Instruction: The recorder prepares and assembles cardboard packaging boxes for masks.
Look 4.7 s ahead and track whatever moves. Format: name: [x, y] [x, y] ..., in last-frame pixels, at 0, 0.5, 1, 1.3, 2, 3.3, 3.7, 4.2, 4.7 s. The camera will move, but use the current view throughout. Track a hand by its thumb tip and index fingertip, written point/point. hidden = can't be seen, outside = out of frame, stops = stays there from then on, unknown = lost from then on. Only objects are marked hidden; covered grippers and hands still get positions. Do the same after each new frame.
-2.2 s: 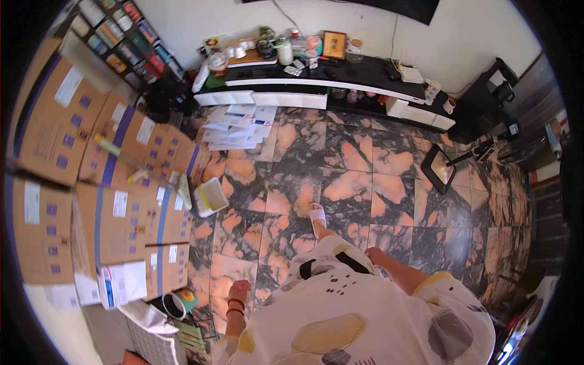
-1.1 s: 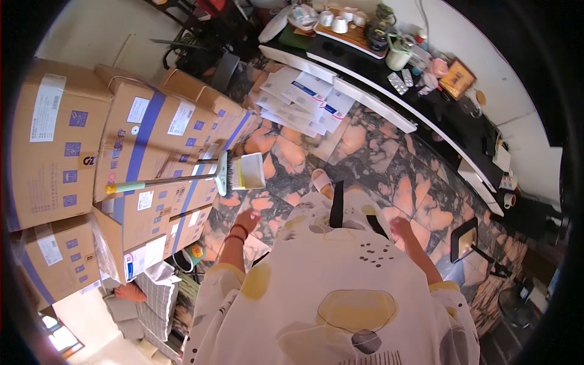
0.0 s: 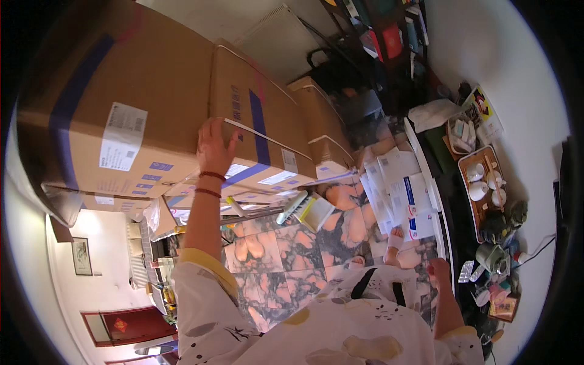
cardboard mask carton: [128, 100] [128, 100] [128, 100] [128, 100] [128, 100] [152, 126] [158, 109] [158, 110] [149, 125]
white plastic packing strap: [265, 138] [265, 138] [252, 137] [254, 134] [259, 142] hidden [154, 174] stops
left hand: [229, 129]/[217, 116] [234, 120]/[219, 108] [231, 125]/[214, 113] [231, 119]/[217, 106] [225, 122]/[214, 108] [156, 193]/[151, 193] [154, 165]/[152, 171] [159, 159]/[158, 165] [172, 167]/[163, 167]
right hand: [429, 257]/[429, 258] [415, 255]/[417, 258] [270, 157]/[271, 147] [229, 120]/[236, 116] [227, 136]/[229, 140] [215, 146]/[214, 117] [197, 112]/[204, 92] [211, 119]/[218, 107] [200, 142]/[210, 135]

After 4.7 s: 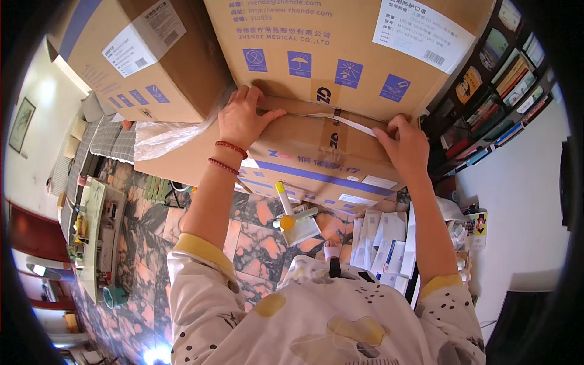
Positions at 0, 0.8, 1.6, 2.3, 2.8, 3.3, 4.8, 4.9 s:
cardboard mask carton: [342, 47] [330, 54] stops
white plastic packing strap: [358, 126] [302, 127] [266, 128] [277, 126] [343, 96] hidden hidden hidden
left hand: [276, 109]/[256, 97] [250, 100]/[252, 102] [252, 132]/[258, 129] [249, 225]/[258, 224] outside/[297, 364] outside outside outside
right hand: [374, 130]/[390, 135] [303, 133]/[320, 122] [302, 105]/[312, 103] [301, 97]/[313, 96] [293, 80]/[299, 75] [295, 170]/[295, 168] [162, 347]/[162, 344] [173, 339]/[174, 336]

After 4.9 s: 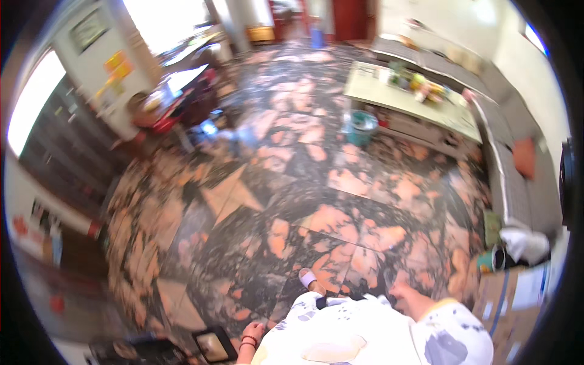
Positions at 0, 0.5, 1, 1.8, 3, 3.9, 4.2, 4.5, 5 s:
left hand: [259, 321]/[259, 324] [242, 240]/[243, 243] [247, 195]/[246, 202] [267, 120]/[265, 127] [229, 135]/[231, 143] [207, 139]/[212, 144] [198, 138]/[202, 142] [193, 147]/[197, 153] [170, 155]/[175, 159]
right hand: [386, 285]/[387, 285] [361, 260]/[361, 260] [354, 178]/[356, 181] [332, 174]/[334, 180] [325, 106]/[330, 113] [254, 90]/[258, 91] [203, 75]/[202, 75] [182, 79]/[181, 79] [194, 92]/[194, 91]

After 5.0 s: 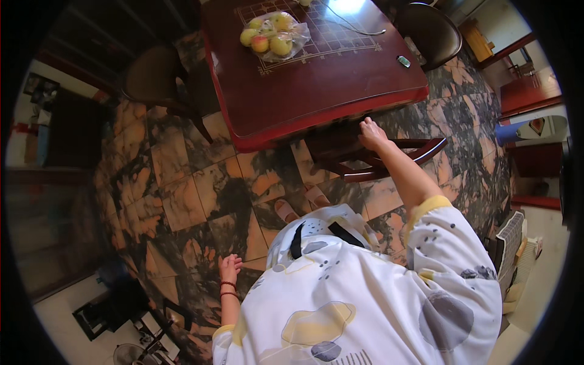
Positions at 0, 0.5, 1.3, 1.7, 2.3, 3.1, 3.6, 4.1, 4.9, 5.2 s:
small dark snips: hidden hidden hidden hidden hidden [233, 344] outside hidden hidden hidden
left hand: [227, 251]/[232, 252] [246, 278]/[249, 280] [255, 287]/[256, 288] [263, 286]/[265, 286] [279, 287]/[279, 287] [327, 320]/[331, 318] [315, 349]/[316, 346] outside outside outside
right hand: [357, 133]/[360, 123] [353, 127]/[352, 118] [336, 136]/[329, 127] [335, 135]/[333, 132] [314, 118]/[311, 113] [234, 350]/[233, 348] outside outside [189, 350]/[190, 346] outside

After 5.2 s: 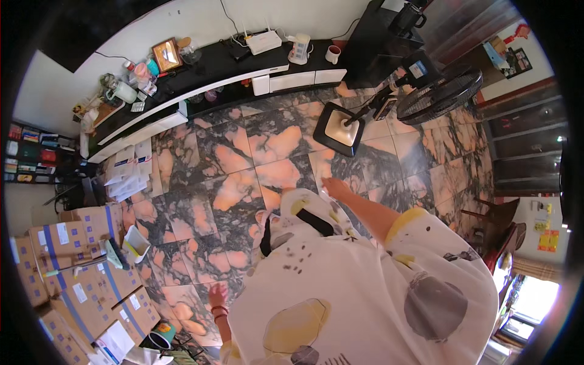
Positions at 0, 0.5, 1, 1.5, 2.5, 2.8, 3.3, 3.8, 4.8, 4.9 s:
white plastic packing strap: hidden hidden [35, 257] [35, 257] [34, 230] [32, 230] [29, 229] [34, 255] stops
small dark snips: hidden hidden [104, 142] [57, 191] [28, 222] stops
left hand: [213, 280]/[215, 279] [201, 279]/[202, 277] [169, 270]/[172, 270] [72, 255]/[74, 257] [30, 234]/[32, 237] stops
right hand: [319, 181]/[319, 176] [256, 148]/[265, 150] [101, 149]/[106, 146] [55, 197]/[55, 194] [28, 224]/[28, 223] stops

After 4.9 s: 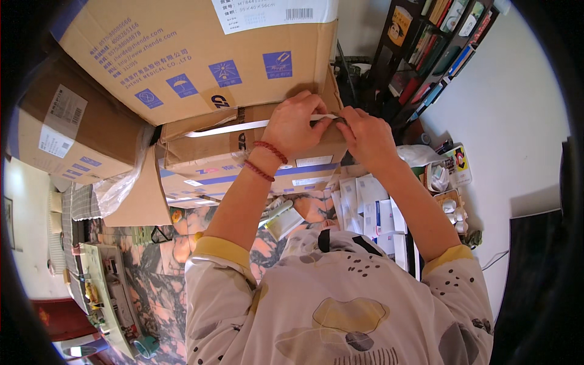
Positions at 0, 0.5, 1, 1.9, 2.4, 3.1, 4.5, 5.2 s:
white plastic packing strap: [260, 124] [257, 123] [197, 144] [171, 278] [199, 357] [314, 319] outside outside
small dark snips: [339, 120] [339, 117] [371, 134] [280, 243] [293, 285] [304, 321] outside outside
left hand: [322, 116]/[317, 109] [319, 111]/[316, 107] [252, 142]/[246, 138] [120, 348]/[129, 351] unknown
right hand: [339, 121]/[346, 117] [337, 120]/[343, 112] [361, 133]/[363, 126] [283, 248]/[279, 242] [222, 312]/[208, 314] [302, 328]/[301, 323] outside outside

